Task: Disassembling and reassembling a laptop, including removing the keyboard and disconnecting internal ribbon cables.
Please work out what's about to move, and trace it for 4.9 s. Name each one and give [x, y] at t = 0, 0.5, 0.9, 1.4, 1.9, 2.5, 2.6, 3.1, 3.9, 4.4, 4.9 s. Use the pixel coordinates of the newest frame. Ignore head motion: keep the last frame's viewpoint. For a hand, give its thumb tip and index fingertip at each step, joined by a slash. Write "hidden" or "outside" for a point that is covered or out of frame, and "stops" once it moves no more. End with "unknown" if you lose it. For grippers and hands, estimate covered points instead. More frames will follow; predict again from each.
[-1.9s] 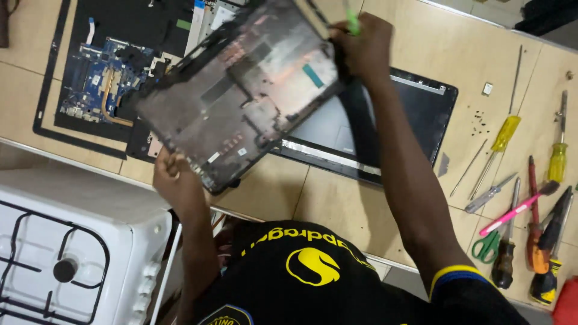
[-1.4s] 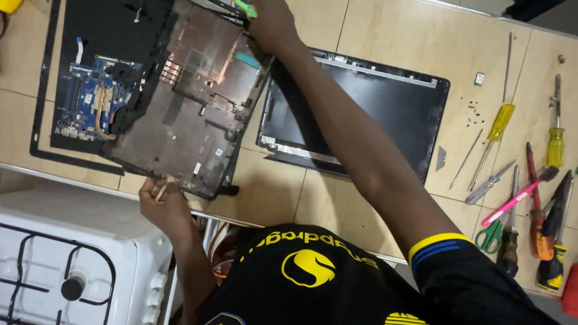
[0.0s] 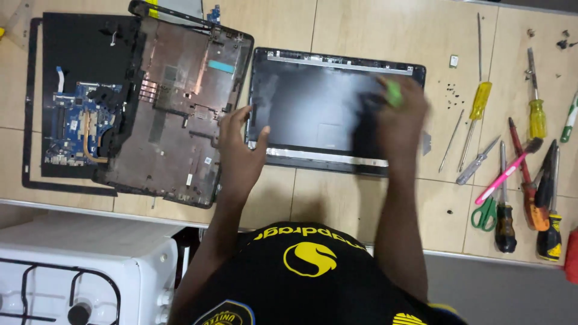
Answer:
black laptop screen lid: [336, 111] [338, 114] [342, 112] [349, 113] [354, 108] [355, 106] [351, 109] [359, 126] [351, 114] [352, 115] [361, 88]
small green screwdriver: [391, 91] [434, 141] [451, 141] [462, 147] [472, 158] [472, 154] [468, 153] [472, 159] [472, 161] [468, 164] [476, 135]
left hand: [264, 130]/[248, 107] [288, 129]/[262, 102] [265, 122]/[251, 95] [262, 118]/[251, 98] [265, 115]/[262, 108] [265, 117]/[264, 110] [266, 118]/[254, 102] [261, 63]/[269, 71] [257, 54]/[250, 63] [255, 59]/[257, 58] [272, 114]/[265, 98]
right hand: [381, 100]/[378, 82] [421, 140]/[425, 133] [423, 143]/[428, 130] [428, 146]/[436, 131] [438, 148]/[448, 132] [438, 146]/[446, 131] [439, 144]/[446, 131] [441, 150]/[450, 140] [441, 147]/[448, 135] [438, 149]/[446, 138] [445, 119]/[454, 109]

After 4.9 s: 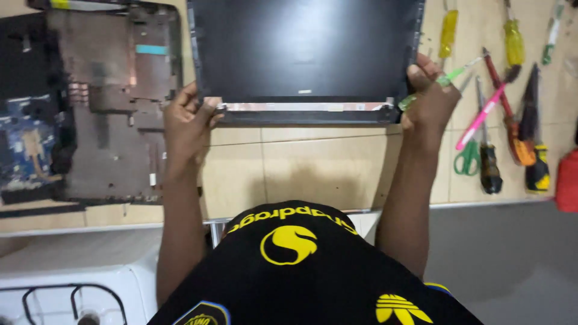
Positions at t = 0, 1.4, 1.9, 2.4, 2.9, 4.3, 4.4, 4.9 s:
black laptop screen lid: [305, 50] [289, 41] [286, 43] [289, 43] [287, 47] stops
small green screwdriver: [445, 79] [415, 47] [385, 85] [384, 90] [385, 91] [379, 89] [379, 89] [374, 93]
left hand: [216, 97]/[207, 81] [217, 106]/[210, 91] [225, 107]/[225, 101] [220, 112]/[222, 106] [224, 107]/[221, 99] [217, 122]/[227, 110] [222, 120]/[226, 107] [232, 118]/[230, 110]
right hand: [409, 68]/[419, 55] [393, 55]/[397, 38] [360, 96]/[373, 87] [365, 101]/[372, 88] [366, 99]/[370, 87] [366, 92]/[369, 91] stops

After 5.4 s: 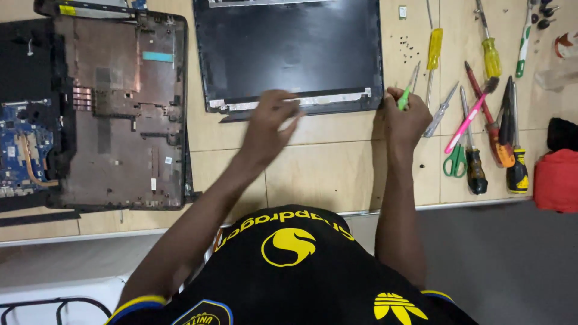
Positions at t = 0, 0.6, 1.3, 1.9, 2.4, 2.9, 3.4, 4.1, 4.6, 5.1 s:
laptop bottom case with coppery interior: [120, 108] [120, 108] [120, 108] [120, 108] [118, 132] [137, 114] [286, 19] [289, 26] stops
black laptop screen lid: [289, 52] [293, 54] [294, 50] [289, 96] stops
laptop keyboard palmrest assembly: hidden hidden hidden hidden hidden hidden [115, 112] [115, 112] [112, 123] [115, 125]
small green screwdriver: [406, 96] [392, 97] [393, 96] [286, 80] [151, 26] [257, 26] [404, 41] [314, 46] [155, 29] [148, 17]
left hand: [300, 115]/[301, 104] [363, 111]/[363, 104] [286, 113]/[234, 68] [164, 167]/[129, 165] [138, 214]/[100, 223] [115, 201]/[89, 202] [198, 47]/[185, 31] [254, 84]/[248, 67] [191, 132]/[175, 123] [139, 193]/[111, 216]
right hand: [384, 97]/[387, 93] [368, 105]/[379, 95] [379, 101]/[387, 90] [276, 81]/[263, 70] [163, 37]/[148, 21] [245, 28]/[236, 18] [387, 44]/[388, 31] [312, 52]/[294, 37] [156, 34]/[153, 29] [145, 31]/[156, 27]

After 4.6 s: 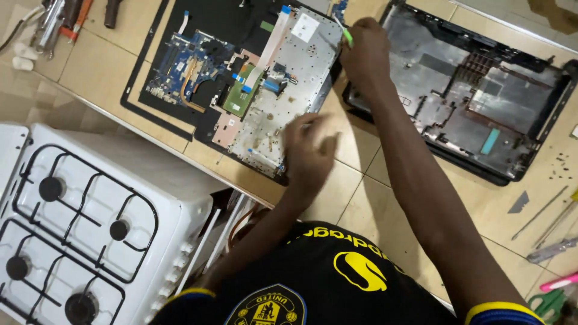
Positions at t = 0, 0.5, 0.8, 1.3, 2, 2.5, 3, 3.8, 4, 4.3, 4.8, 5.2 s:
laptop keyboard palmrest assembly: [269, 88] [270, 91] [269, 95] [417, 113] [438, 112] stops
small green screwdriver: [347, 34] [343, 21] [353, 20] [526, 178] [516, 195] [470, 155] [461, 148] [472, 155] [486, 157] [491, 155] [529, 124] [495, 196]
left hand: [334, 133]/[327, 119] [257, 155]/[221, 157] [247, 161]/[214, 156] [362, 122]/[328, 86] [387, 86]/[362, 65] [445, 134]/[446, 99] [433, 145]/[430, 145] [450, 125]/[459, 120] [448, 121]/[460, 116] [441, 120]/[468, 115] [454, 113]/[465, 107] [475, 171]/[478, 159]
right hand: [345, 39]/[345, 33] [333, 30]/[343, 31] [340, 33]/[351, 31] [496, 162]/[513, 166] [493, 177]/[513, 183] [465, 155]/[476, 141] [451, 149]/[467, 133] [471, 158]/[485, 150] [480, 157]/[492, 156] [487, 153]/[498, 153] [534, 116]/[524, 120] [502, 190]/[497, 193]

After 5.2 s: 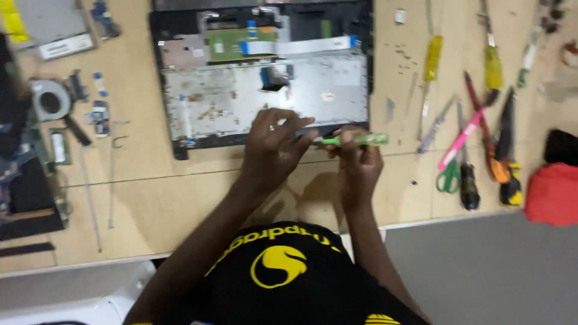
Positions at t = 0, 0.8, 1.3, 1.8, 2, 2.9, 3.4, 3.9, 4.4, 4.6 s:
laptop keyboard palmrest assembly: [264, 79] [264, 79] [264, 79] [264, 79] [264, 79] [264, 79] [269, 81] [265, 85] [280, 75] [283, 85]
small green screwdriver: [348, 140] [337, 169] [342, 137] [326, 143] [326, 147] [314, 91] [364, 149] [406, 162] [532, 134] [541, 100]
left hand: [313, 132]/[310, 118] [314, 156]/[314, 161] [295, 128]/[297, 137] [277, 132]/[278, 138] [267, 130]/[265, 136] [284, 101]/[280, 87] [167, 116]/[152, 99] [151, 122]/[131, 79] [88, 110]/[128, 122] [81, 90]/[85, 136]
right hand: [349, 133]/[349, 134] [356, 162]/[345, 165] [338, 141]/[358, 131] [290, 141]/[291, 132] [288, 136]/[290, 129] [279, 76]/[287, 67] [350, 123]/[361, 121] [370, 127]/[394, 127] [486, 67]/[488, 71] [488, 44]/[483, 24]

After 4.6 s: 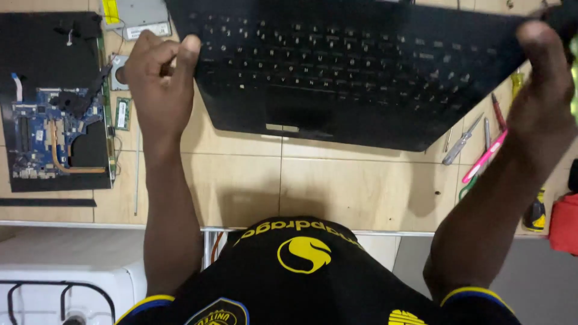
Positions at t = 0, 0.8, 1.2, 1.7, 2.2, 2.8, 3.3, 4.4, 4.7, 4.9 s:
laptop keyboard palmrest assembly: [339, 70] [325, 85] [325, 81] [326, 78] [311, 80] [330, 49] [342, 66] [348, 72] [345, 69] [345, 67]
small green screwdriver: [574, 95] [426, 32] [419, 34] [306, 96] [404, 88] [514, 72] [495, 123] [458, 115] [455, 111] [452, 104]
left hand: [191, 40]/[177, 82] [234, 48]/[231, 62] [236, 55]/[229, 50] [238, 63]/[227, 51] [232, 61]/[225, 50] [211, 39]/[197, 18] [209, 65]/[201, 48] [235, 88]/[223, 59] stops
right hand: [528, 46]/[523, 30] [407, 29]/[426, 20] [412, 23]/[420, 18] [302, 84]/[295, 66] [405, 77]/[418, 71] [501, 65]/[476, 77] [502, 86]/[475, 53] [422, 115]/[433, 107] [427, 106]/[438, 105] [424, 102]/[436, 100]

